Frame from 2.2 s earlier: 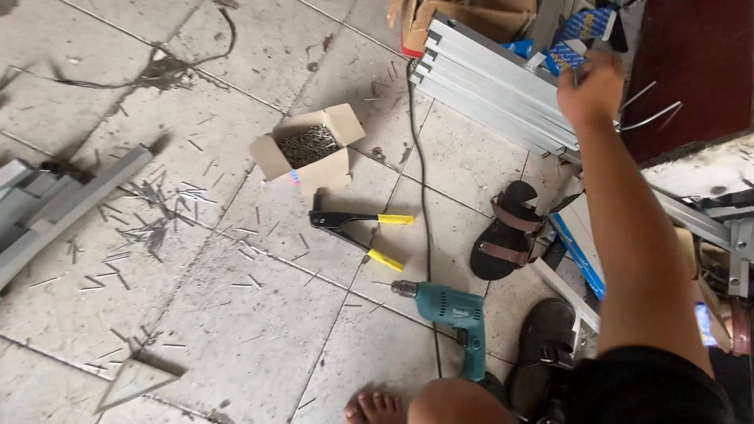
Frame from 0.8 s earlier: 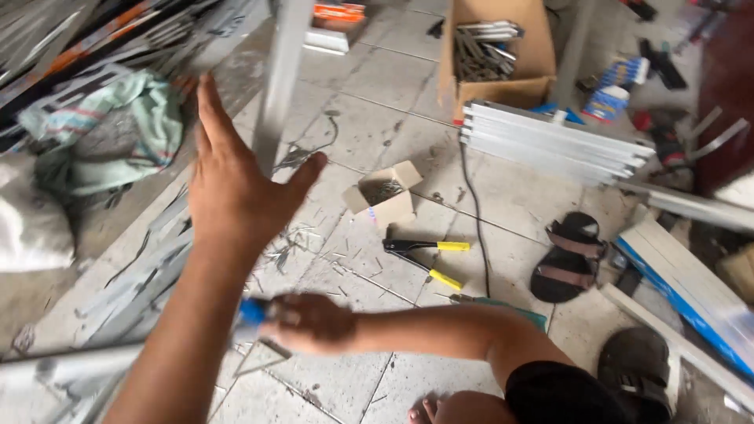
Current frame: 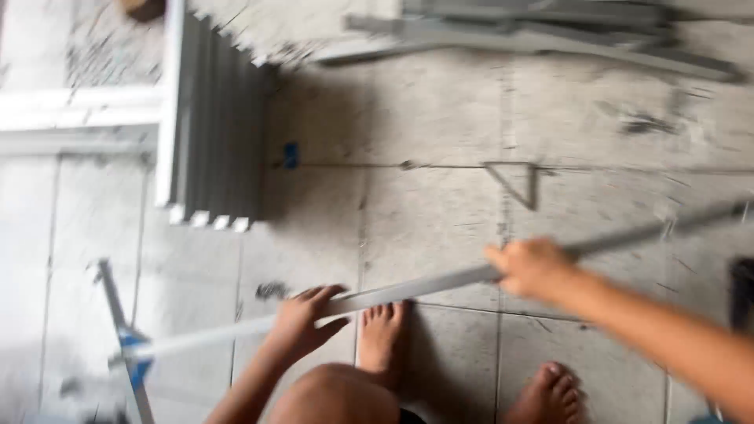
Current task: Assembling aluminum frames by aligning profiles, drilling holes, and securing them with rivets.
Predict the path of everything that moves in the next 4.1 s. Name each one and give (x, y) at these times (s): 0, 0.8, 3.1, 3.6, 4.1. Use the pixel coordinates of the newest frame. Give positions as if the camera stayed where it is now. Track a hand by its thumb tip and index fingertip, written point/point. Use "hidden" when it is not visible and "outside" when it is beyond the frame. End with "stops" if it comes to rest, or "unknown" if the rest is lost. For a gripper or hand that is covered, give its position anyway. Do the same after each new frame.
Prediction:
long aluminum T-frame with blue bracket: (406, 290) (286, 271) (238, 268) stops
left hand: (339, 319)/(341, 287) (321, 282)/(330, 268) (173, 130)/(163, 128) (180, 125)/(172, 125) (307, 170)/(284, 136)
right hand: (506, 276)/(499, 257) (544, 293)/(536, 259) unknown

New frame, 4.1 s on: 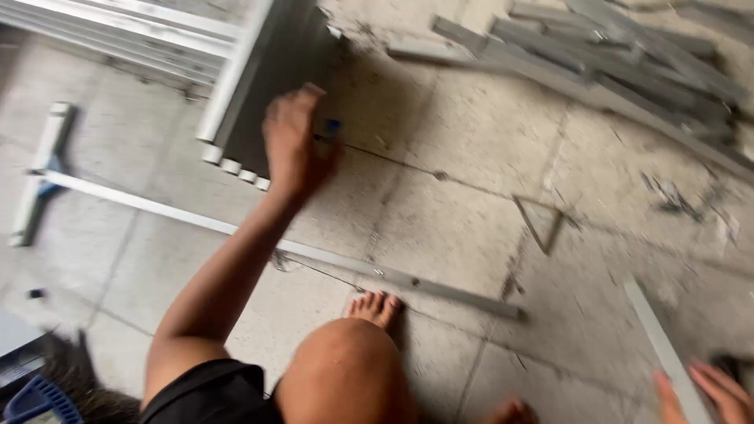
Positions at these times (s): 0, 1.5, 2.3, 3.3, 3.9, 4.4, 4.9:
long aluminum T-frame with blue bracket: (283, 246) (400, 298) (407, 313) (403, 314) (396, 302) (401, 296) (401, 286)
short aluminum crossbar: hidden (590, 345) (601, 356) (599, 361) (604, 362) stops
left hand: (333, 143)/(317, 105) (542, 350)/(546, 337) (558, 373)/(563, 354) (571, 380)/(612, 374) (576, 387)/(608, 384) (576, 386)/(612, 384) (582, 403)/(611, 385)

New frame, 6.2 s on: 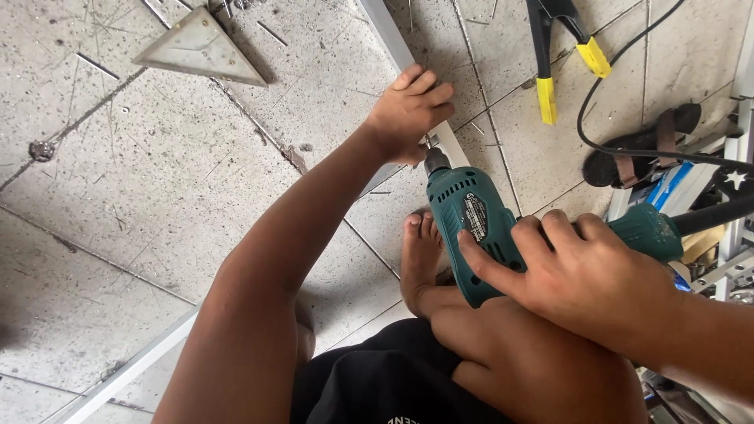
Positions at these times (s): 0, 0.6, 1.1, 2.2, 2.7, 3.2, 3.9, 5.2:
long aluminum T-frame with blue bracket: (159, 346) (167, 350) (181, 358) (271, 320) stops
short aluminum crossbar: (424, 97) (420, 95) (417, 93) (437, 81) stops
teal electric drill: (481, 233) (490, 219) (608, 217) (559, 172) stops
black rivet gun with yellow handles: (561, 35) (561, 35) (561, 35) (517, 50) (430, 196) (451, 197) (409, 223) (467, 156)
small metal rivet: hidden hidden hidden hidden hidden hidden (523, 192) (424, 94)
left hand: (418, 148)/(443, 111) (424, 148)/(439, 114) (410, 138)/(429, 104) (494, 154)/(443, 103) (474, 186)/(462, 158) (491, 183)/(476, 156) (465, 206)/(451, 183) (476, 106)/(477, 134)
right hand: (536, 244)/(466, 224) (542, 229)/(471, 201) (595, 255)/(611, 222) (502, 72)/(497, 33) unknown

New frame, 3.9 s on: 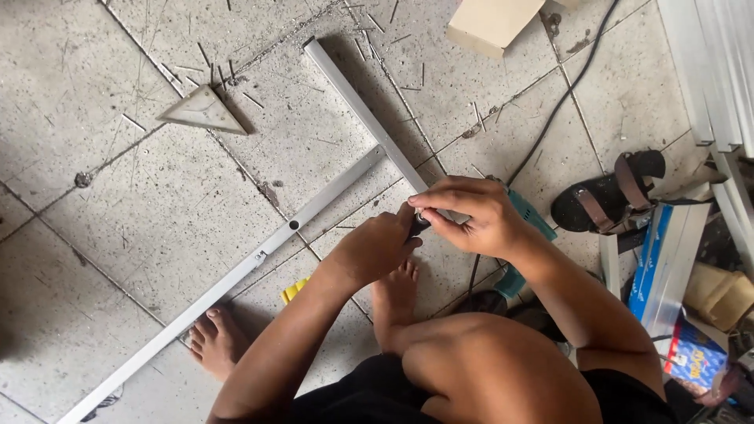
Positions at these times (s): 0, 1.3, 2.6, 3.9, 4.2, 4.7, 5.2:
long aluminum T-frame with blue bracket: (177, 327) (177, 327) (155, 312) (160, 304) (157, 292) (195, 279) (195, 279)
short aluminum crossbar: (382, 139) (382, 139) (387, 118) (389, 120) (391, 116) (394, 129) (394, 129)
black rivet gun with yellow handles: (365, 253) (415, 202) (410, 178) (418, 170) (415, 164) (415, 177) (420, 175)
small metal rivet: (419, 213) (386, 156) hidden hidden hidden hidden hidden
left hand: (416, 242)/(405, 223) (421, 162)/(429, 185) (381, 161)/(395, 136) (389, 158)/(395, 132) (392, 157)/(395, 116) (399, 138)/(429, 159) (399, 139)/(430, 158)
right hand: (430, 210)/(413, 200) (425, 245)/(431, 237) (441, 212)/(427, 210) (449, 193)/(448, 195) (442, 184)/(449, 217) (440, 229)/(452, 227) (434, 219)/(446, 221)

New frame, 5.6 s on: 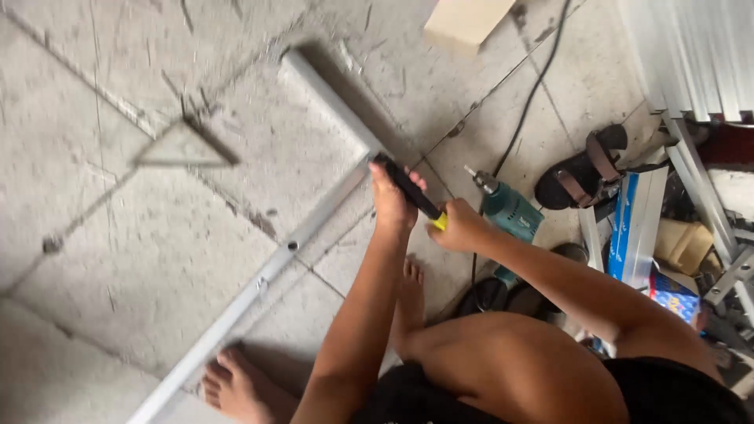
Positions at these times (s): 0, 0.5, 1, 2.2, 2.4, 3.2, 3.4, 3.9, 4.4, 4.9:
long aluminum T-frame with blue bracket: (206, 344) (206, 344) (206, 344) (220, 282) outside hidden hidden hidden hidden hidden
short aluminum crossbar: (366, 144) (366, 144) (366, 144) (327, 114) (237, 84) hidden hidden hidden hidden hidden
black rivet gun with yellow handles: (411, 192) (416, 191) (548, 149) (521, 47) stops
left hand: (364, 156)/(403, 163) (364, 154)/(403, 163) (494, 188)/(482, 153) (318, 282)/(323, 259) (237, 312)/(234, 274) unknown
right hand: (428, 225)/(443, 213) (428, 225)/(442, 219) (537, 188)/(546, 189) (329, 158)/(335, 135) (233, 161)/(250, 136) unknown

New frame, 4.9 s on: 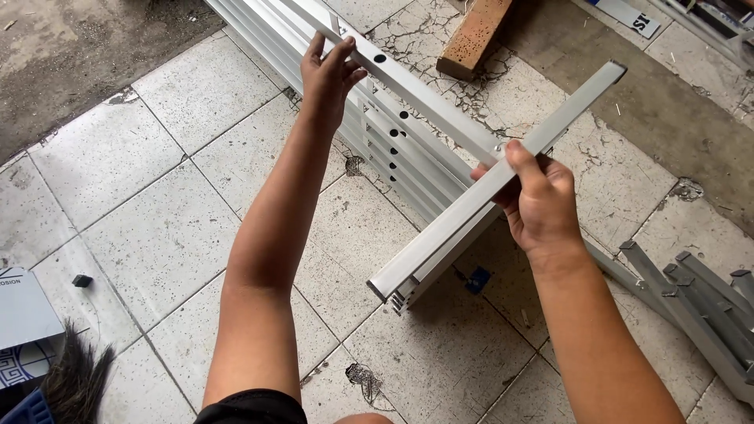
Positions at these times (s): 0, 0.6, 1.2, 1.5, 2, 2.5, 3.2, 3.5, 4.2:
long aluminum T-frame with blue bracket: (324, 28) (340, 73) (324, 94) (330, 99) (333, 89) hidden hidden hidden hidden
short aluminum crossbar: (497, 179) (472, 213) (458, 220) (460, 222) (462, 215) hidden hidden hidden hidden
left hand: (351, 43)/(332, 28) (317, 99)/(331, 49) (329, 131)/(337, 96) (337, 129)/(345, 98) (325, 118)/(325, 47) outside unknown
right hand: (514, 148)/(505, 152) (492, 199)/(516, 176) (421, 205)/(446, 171) (427, 210)/(451, 190) (434, 190)/(460, 156) outside outside outside unknown

